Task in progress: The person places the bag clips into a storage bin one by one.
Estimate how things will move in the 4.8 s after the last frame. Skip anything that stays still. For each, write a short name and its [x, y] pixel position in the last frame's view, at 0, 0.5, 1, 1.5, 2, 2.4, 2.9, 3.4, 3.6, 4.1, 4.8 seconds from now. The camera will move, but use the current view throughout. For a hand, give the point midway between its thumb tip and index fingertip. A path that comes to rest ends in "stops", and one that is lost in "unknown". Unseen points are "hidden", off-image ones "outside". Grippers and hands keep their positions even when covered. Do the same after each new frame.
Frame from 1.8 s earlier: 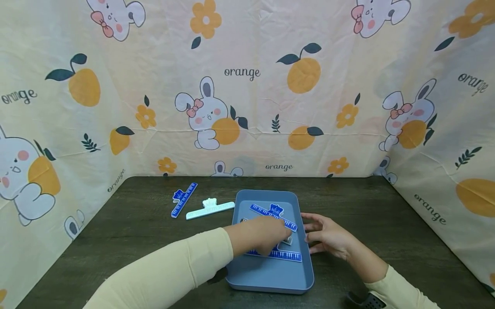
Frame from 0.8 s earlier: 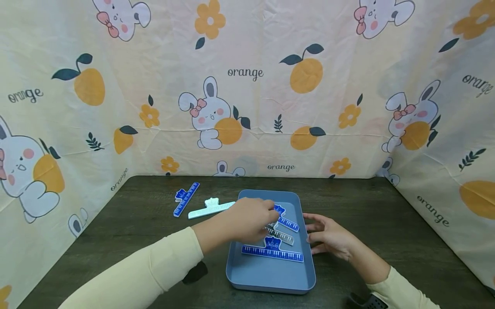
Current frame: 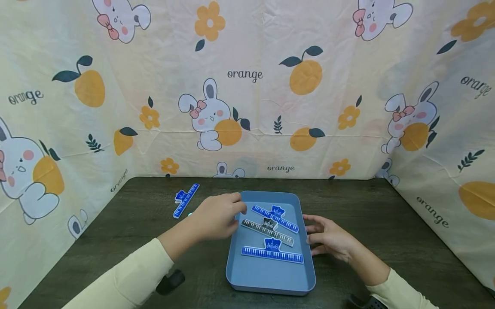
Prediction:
pale mint bag clip: [191, 215] [191, 215] [191, 215] [191, 215] [191, 215] [220, 209] [218, 210] [214, 211] [212, 212] [203, 214] [207, 212]
left hand: [241, 219] [226, 215] [220, 213] [219, 211] [220, 208] [218, 209] [216, 211] [213, 213] [211, 214] [202, 216] [205, 213]

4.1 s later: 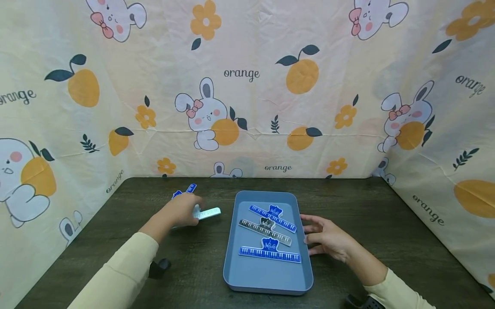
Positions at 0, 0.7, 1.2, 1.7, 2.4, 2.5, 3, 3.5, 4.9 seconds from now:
pale mint bag clip: [200, 215] [204, 212] [211, 214] [223, 216] [241, 221] [242, 221] [253, 229] [261, 235] [262, 259]
left hand: [199, 216] [203, 213] [212, 215] [223, 219] [241, 223] [243, 223] [252, 229] [263, 237] [272, 250]

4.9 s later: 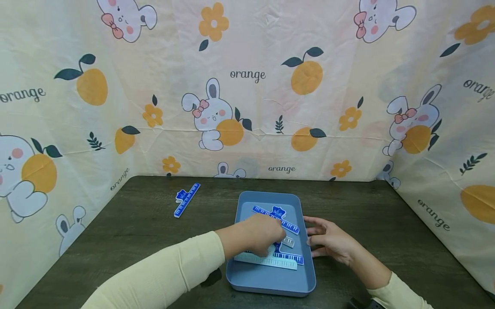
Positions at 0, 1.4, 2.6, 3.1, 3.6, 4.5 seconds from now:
blue piano-pattern bag clip: [186, 199] [186, 199] [186, 199] hidden hidden [195, 190]
left hand: [275, 250] [260, 222] [219, 202] [206, 198] [202, 197] [194, 192]

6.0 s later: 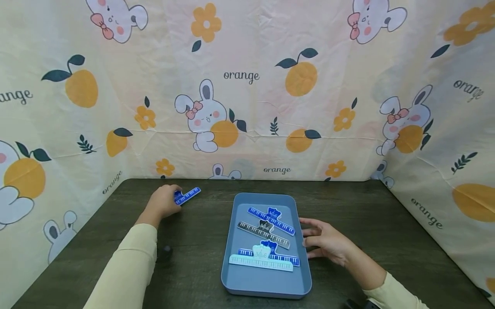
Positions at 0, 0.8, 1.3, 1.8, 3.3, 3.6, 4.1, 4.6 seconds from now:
blue piano-pattern bag clip: [182, 198] [191, 201] [197, 203] [203, 205] [234, 206] [242, 204] [252, 204] [258, 206]
left hand: [179, 199] [189, 201] [195, 203] [202, 207] [234, 206] [242, 203] [252, 203] [259, 206]

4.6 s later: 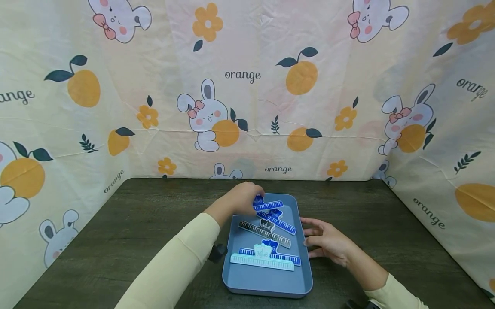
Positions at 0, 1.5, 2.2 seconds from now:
left hand: [260, 206] [260, 204] [247, 201]

